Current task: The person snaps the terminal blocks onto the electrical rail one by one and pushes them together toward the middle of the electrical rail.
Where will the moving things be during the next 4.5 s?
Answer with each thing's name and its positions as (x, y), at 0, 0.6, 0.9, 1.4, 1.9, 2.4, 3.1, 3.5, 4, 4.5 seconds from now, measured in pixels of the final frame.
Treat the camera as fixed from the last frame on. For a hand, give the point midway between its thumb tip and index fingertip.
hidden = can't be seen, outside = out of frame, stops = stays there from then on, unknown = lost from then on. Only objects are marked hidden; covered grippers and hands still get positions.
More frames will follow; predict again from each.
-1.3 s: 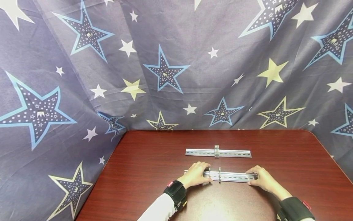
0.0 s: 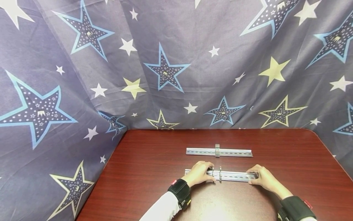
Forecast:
gray terminal block: (203, 173) (203, 173) (203, 173) (203, 173) (203, 173) (203, 173) (204, 173) (205, 173) (210, 173) (214, 173)
left hand: (207, 172) (213, 172) (213, 173) (214, 172) (207, 169) (199, 169) (197, 171) (199, 171) (204, 172) (209, 172)

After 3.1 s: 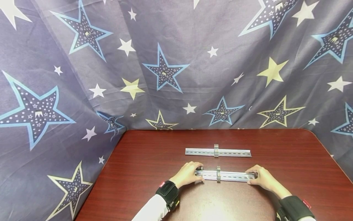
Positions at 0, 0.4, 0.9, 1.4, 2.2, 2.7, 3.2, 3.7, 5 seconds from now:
gray terminal block: (202, 173) (204, 173) (209, 173) (213, 173) (216, 174) (216, 174) (216, 174) (216, 174) (216, 168)
left hand: (196, 172) (198, 172) (203, 172) (208, 172) (210, 172) (211, 171) (197, 170) (191, 173) (190, 169)

